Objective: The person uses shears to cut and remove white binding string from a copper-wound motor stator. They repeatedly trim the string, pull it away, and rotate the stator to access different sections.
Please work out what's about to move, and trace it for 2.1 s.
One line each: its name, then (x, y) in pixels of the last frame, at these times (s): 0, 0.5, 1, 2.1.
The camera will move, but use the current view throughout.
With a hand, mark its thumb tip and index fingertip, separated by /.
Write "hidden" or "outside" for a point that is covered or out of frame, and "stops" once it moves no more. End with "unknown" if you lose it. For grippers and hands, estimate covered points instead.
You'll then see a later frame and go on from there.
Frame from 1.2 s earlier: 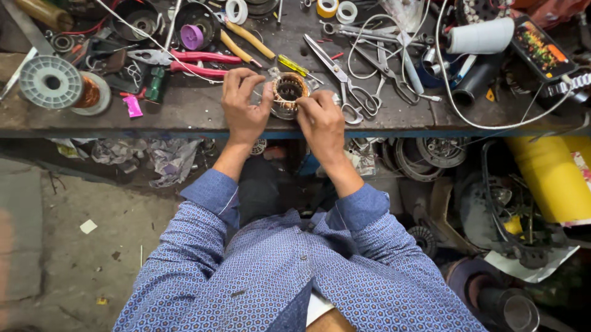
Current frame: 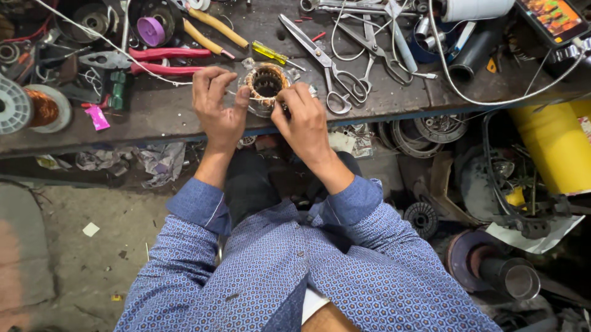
large silver shears: (326, 62) (326, 62) (326, 62) (317, 79)
left hand: (250, 84)/(235, 76) (252, 87)/(235, 79) (267, 98)/(245, 72) (268, 105)/(242, 65)
right hand: (276, 104)/(280, 97) (274, 107)/(276, 98) (287, 101)/(292, 99) (326, 116)/(335, 94)

